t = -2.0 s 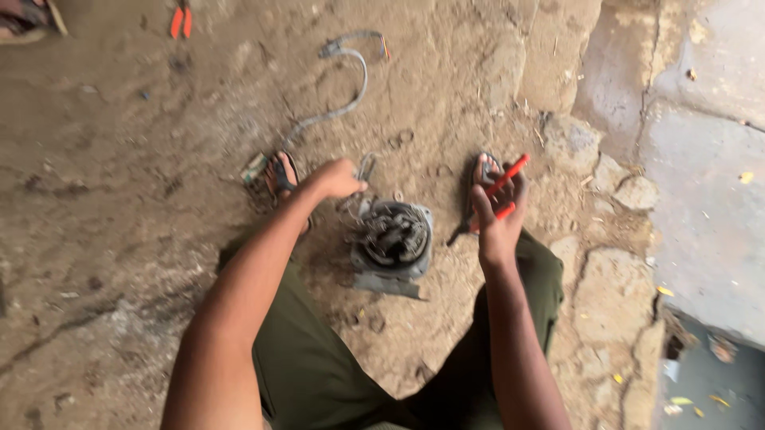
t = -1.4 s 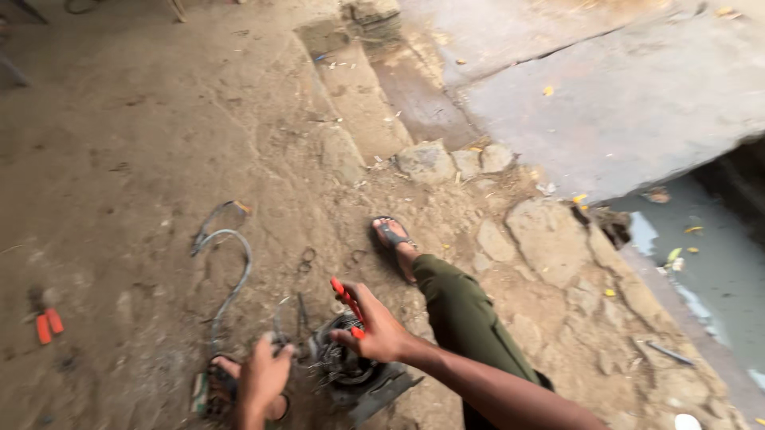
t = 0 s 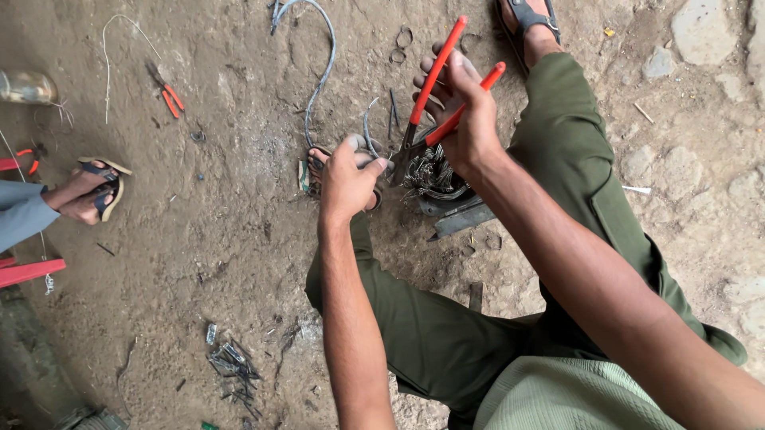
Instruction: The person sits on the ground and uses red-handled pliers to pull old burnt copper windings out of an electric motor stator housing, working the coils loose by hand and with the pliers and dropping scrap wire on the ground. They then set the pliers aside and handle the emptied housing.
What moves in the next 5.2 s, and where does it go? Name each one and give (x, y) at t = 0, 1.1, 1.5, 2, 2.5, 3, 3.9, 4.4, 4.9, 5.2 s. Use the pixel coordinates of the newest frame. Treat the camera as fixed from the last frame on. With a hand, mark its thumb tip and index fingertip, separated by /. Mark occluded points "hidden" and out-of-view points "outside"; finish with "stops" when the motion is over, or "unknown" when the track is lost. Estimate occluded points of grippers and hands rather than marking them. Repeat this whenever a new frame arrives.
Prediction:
large red-handled cutting pliers: (428, 125) (438, 141) (434, 148) (454, 116) (455, 125) (464, 110) (572, 74) outside (486, 84) (490, 87)
short grey wire piece: (367, 122) (392, 136) (392, 135) (372, 161) stops
left hand: (383, 161)/(373, 151) (406, 173)/(404, 169) (406, 178)/(403, 171) (332, 145)/(324, 145) (359, 157)/(342, 145) (443, 178)/(420, 167) (444, 96)/(428, 83) (436, 85)/(432, 77) (488, 98)/(455, 79) (490, 71)/(474, 75)
right hand: (458, 58)/(438, 48) (441, 72)/(435, 86) (420, 92)/(423, 104) (422, 94)/(434, 75) (423, 97)/(434, 59) (432, 108)/(442, 50) (555, 26)/outside outside (465, 58)/outside (464, 60)/outside

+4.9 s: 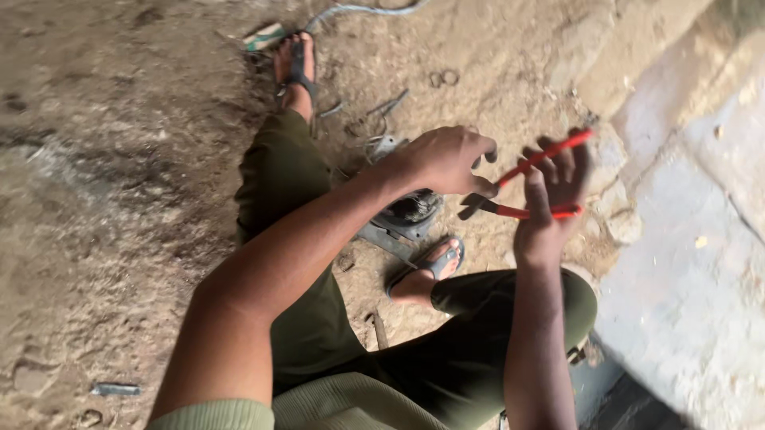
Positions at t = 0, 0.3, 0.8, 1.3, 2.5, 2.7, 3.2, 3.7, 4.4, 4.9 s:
large red-handled cutting pliers: (514, 193) (508, 196) (507, 131) (479, 182) (573, 208) (569, 200) (548, 219) (534, 222) (460, 222) (467, 207)
grey motor stator housing with windings: (403, 205) (403, 205) (403, 205) (403, 205) (373, 185) (379, 194) (367, 204) (369, 200) (389, 202) (396, 202)
left hand: (488, 196)/(481, 160) (509, 185)/(493, 173) (514, 119)/(506, 110) (500, 183)/(498, 181) (425, 212)/(423, 195) (407, 213)/(418, 173) (388, 239)/(387, 195) (398, 228)/(397, 186) (424, 183)/(425, 155) (432, 183)/(431, 174)
right hand: (534, 170)/(579, 133) (548, 176)/(567, 135) (560, 175)/(548, 163) (462, 208)/(454, 217) (550, 200)/(551, 183) (547, 201)/(545, 181) (542, 210)/(536, 200) (508, 211)/(550, 202) (442, 244)/(466, 229) (447, 209)/(462, 217)

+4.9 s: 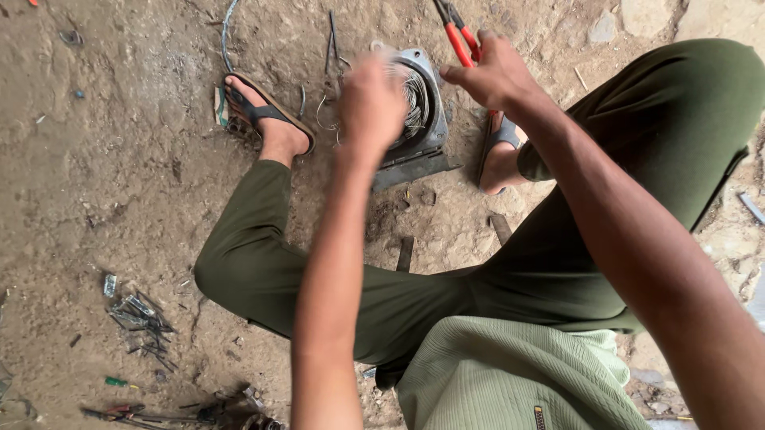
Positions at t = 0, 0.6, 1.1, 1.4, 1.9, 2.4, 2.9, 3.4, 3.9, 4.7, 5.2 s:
large red-handled cutting pliers: (464, 45) (470, 92) (477, 107) (474, 88) (486, 73) (484, 77) (498, 55) (503, 50) (580, 67) (553, 37) (554, 57)
grey motor stator housing with windings: (400, 113) (395, 121) (395, 134) (398, 124) (399, 109) (398, 109) (412, 98) (404, 98) (426, 82) (397, 103) (397, 103)
left hand: (397, 72)/(391, 62) (419, 126)/(390, 78) (417, 146)/(396, 111) (414, 130)/(402, 90) (431, 63)/(418, 35) (291, 99)/(277, 107) (326, 88)/(349, 76) (446, 54)/(382, 47) (487, 33)/(419, 19) (330, 75)/(327, 84) outside
right hand: (441, 74)/(474, 56) (475, 126)/(487, 107) (468, 137)/(487, 123) (460, 114)/(479, 97) (467, 93)/(476, 96) (460, 85)/(464, 88) (479, 70)/(484, 70) (490, 62)/(493, 58) (559, 77)/(566, 70) (537, 63)/(541, 46) (538, 79)/(543, 59)

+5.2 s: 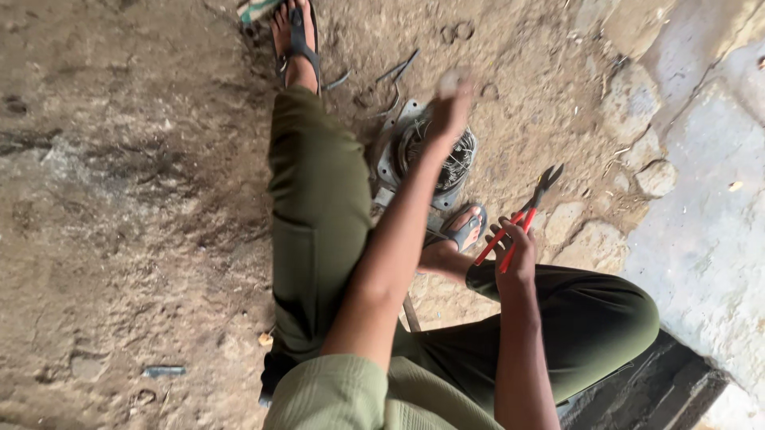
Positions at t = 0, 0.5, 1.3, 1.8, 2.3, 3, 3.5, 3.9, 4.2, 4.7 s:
large red-handled cutting pliers: (524, 220) (522, 219) (554, 207) (522, 215) (517, 213) (497, 226) (399, 228) (403, 224) (416, 234) (726, 339)
left hand: (479, 73)/(472, 77) (461, 73)/(434, 62) (482, 152)/(457, 126) (417, 99)/(407, 97) (432, 88)/(425, 97) (502, 101)/(479, 102) (387, 82)/(386, 91) (404, 109)/(395, 121) (401, 115)/(391, 124) (376, 107)/(373, 113)
right hand: (510, 226)/(513, 214) (509, 224)/(509, 215) (530, 222)/(540, 209) (509, 222)/(517, 201) (499, 215)/(502, 200) (482, 242)/(485, 212) (393, 240)/(388, 219) (393, 236)/(391, 226) (409, 247)/(405, 230) (707, 295)/(701, 277)

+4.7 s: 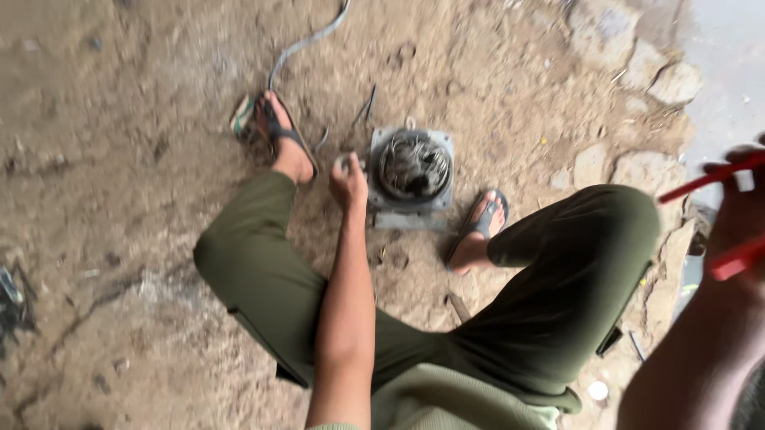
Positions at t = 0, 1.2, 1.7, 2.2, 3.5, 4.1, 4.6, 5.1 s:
large red-handled cutting pliers: (729, 215) hidden hidden (484, 284) stops
grey motor stator housing with windings: (410, 172) (410, 172) (410, 172) (410, 172) (415, 139) (414, 146) (407, 159) (408, 149)
left hand: (352, 148)/(354, 154) (361, 148)/(357, 156) (365, 127)/(358, 135) (349, 134)/(357, 147) (340, 114)/(377, 120) (346, 103)/(389, 118) (356, 178)/(349, 192) (359, 167)/(355, 188)
right hand: (740, 178)/(731, 162) (585, 200)/(579, 202) (678, 187)/(672, 187) (712, 78)/(696, 69) (461, 145)/(450, 167) (450, 172)/(439, 192) (443, 184)/(438, 195) (447, 166)/(437, 192)

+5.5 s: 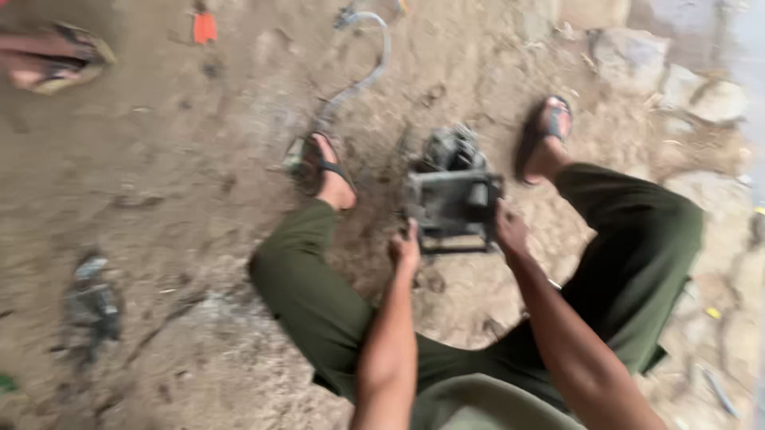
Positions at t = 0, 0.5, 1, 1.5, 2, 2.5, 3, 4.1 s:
grey motor stator housing with windings: (452, 193) (458, 215) (454, 167) (455, 148) (453, 149) (453, 149) (455, 146) (450, 191)
left hand: (414, 208)/(404, 226) (418, 227)/(411, 250) (416, 144)/(406, 171) (419, 120)/(412, 139) (407, 136)/(409, 156) (408, 168)/(398, 188) (412, 162)/(422, 194) (410, 208)/(418, 241)
right hand: (495, 188)/(494, 213) (502, 204)/(505, 231) (492, 127)/(503, 153) (485, 98)/(493, 117) (531, 102)/(533, 119) (503, 143)/(498, 161) (498, 143)/(489, 157) (487, 187)/(479, 223)

